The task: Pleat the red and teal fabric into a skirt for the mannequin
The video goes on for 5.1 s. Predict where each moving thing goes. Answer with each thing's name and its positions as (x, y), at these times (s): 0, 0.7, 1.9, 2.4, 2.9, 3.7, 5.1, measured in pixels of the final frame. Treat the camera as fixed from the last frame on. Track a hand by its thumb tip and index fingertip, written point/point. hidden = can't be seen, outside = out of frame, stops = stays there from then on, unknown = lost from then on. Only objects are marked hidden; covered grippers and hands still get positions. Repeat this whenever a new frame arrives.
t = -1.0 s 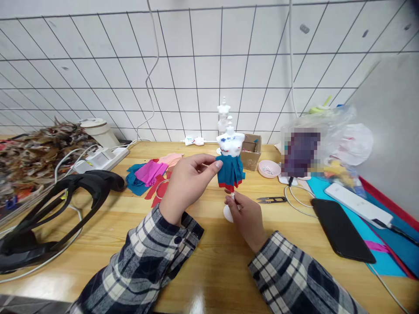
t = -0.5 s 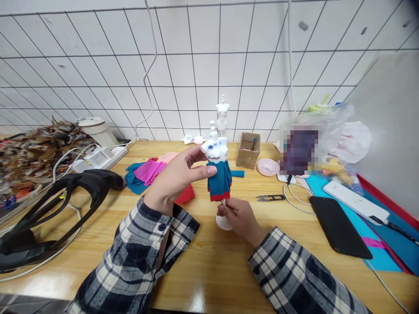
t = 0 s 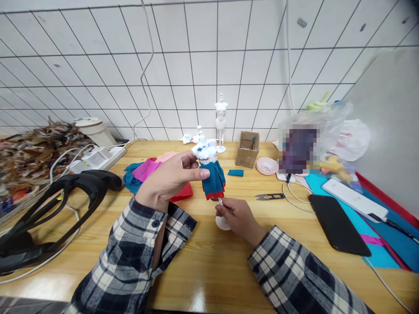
right hand: (217, 207)/(218, 216) (216, 207)/(218, 215) (230, 223)/(213, 234) (232, 223)/(216, 235) (245, 224)/(233, 238) (240, 221)/(228, 232) (241, 223)/(228, 235)

